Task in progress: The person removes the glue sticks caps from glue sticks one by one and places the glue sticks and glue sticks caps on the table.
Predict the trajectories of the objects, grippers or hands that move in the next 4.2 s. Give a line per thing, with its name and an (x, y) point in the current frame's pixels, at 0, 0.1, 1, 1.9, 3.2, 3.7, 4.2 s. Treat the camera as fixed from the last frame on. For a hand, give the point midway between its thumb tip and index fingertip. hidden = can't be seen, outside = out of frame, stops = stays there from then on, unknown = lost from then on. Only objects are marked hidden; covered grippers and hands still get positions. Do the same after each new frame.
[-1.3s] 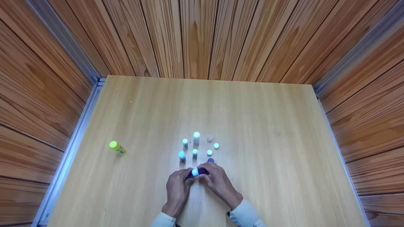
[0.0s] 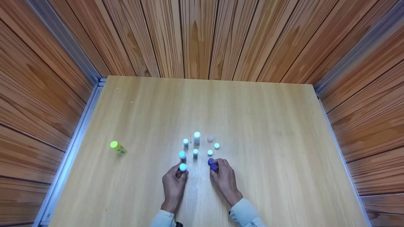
left hand: (188, 168) (187, 168) (186, 169) (186, 168) (121, 153) (118, 148) (121, 144)

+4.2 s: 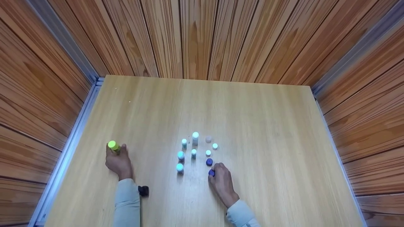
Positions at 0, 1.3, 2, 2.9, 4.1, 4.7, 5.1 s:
lime green glue stick: (116, 149) (131, 161) (147, 176) (179, 188) (190, 185) (192, 179) (194, 175)
lime green glue stick cap: (112, 145) (130, 156) (152, 171) (188, 185) (199, 182) (219, 165) (223, 164)
left hand: (119, 144) (139, 157) (153, 173) (184, 187) (194, 184) (198, 179) (201, 174)
right hand: (215, 173) (213, 171) (213, 169) (206, 171) (200, 181) (219, 165) (225, 162)

